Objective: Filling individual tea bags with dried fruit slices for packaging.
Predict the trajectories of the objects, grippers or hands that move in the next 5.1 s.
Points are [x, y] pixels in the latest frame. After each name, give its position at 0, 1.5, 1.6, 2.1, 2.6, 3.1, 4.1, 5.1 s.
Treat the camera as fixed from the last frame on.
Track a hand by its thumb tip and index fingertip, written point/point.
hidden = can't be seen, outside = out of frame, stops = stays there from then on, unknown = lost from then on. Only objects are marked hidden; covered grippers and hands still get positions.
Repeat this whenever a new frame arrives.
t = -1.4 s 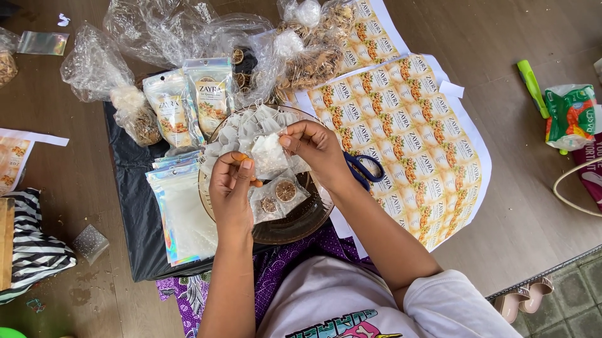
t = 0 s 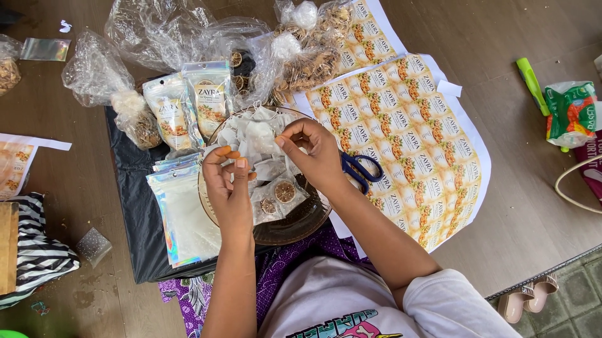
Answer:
clear sachet with tea bag and dried citrus slice: [260, 146] [264, 160] [264, 160] [264, 160] [255, 158] [266, 162] [256, 161] [250, 164]
left hand: [241, 159]/[229, 151] [253, 163]/[251, 168] [251, 163]/[249, 169] [244, 162]/[245, 166] [257, 171]/[253, 154] [248, 168]/[247, 147] [238, 165]/[251, 158] [244, 166]/[246, 153]
right hand: [279, 138]/[281, 138] [271, 152]/[275, 154] [273, 151]/[275, 155] [277, 142]/[278, 151] [261, 158]/[254, 147] [274, 143]/[275, 148] [253, 170]/[252, 140] [262, 159]/[259, 137]

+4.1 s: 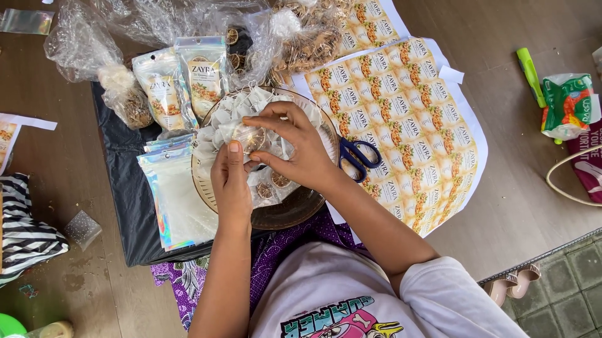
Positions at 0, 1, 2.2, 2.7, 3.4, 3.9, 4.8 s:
clear sachet with tea bag and dried citrus slice: [253, 141] [247, 145] [264, 153] [267, 145] [256, 143] [234, 140] [264, 172]
left hand: [234, 145]/[247, 138] [241, 146]/[243, 133] [241, 144]/[250, 149] [252, 147]/[248, 145] [237, 148]/[234, 147] [213, 147]/[211, 148] [243, 169]/[246, 153]
right hand: [251, 150]/[250, 118] [260, 139]/[257, 115] [266, 136]/[266, 136] [272, 123]/[268, 123] [271, 130]/[275, 134] [263, 126]/[259, 131] [284, 167]/[268, 148]

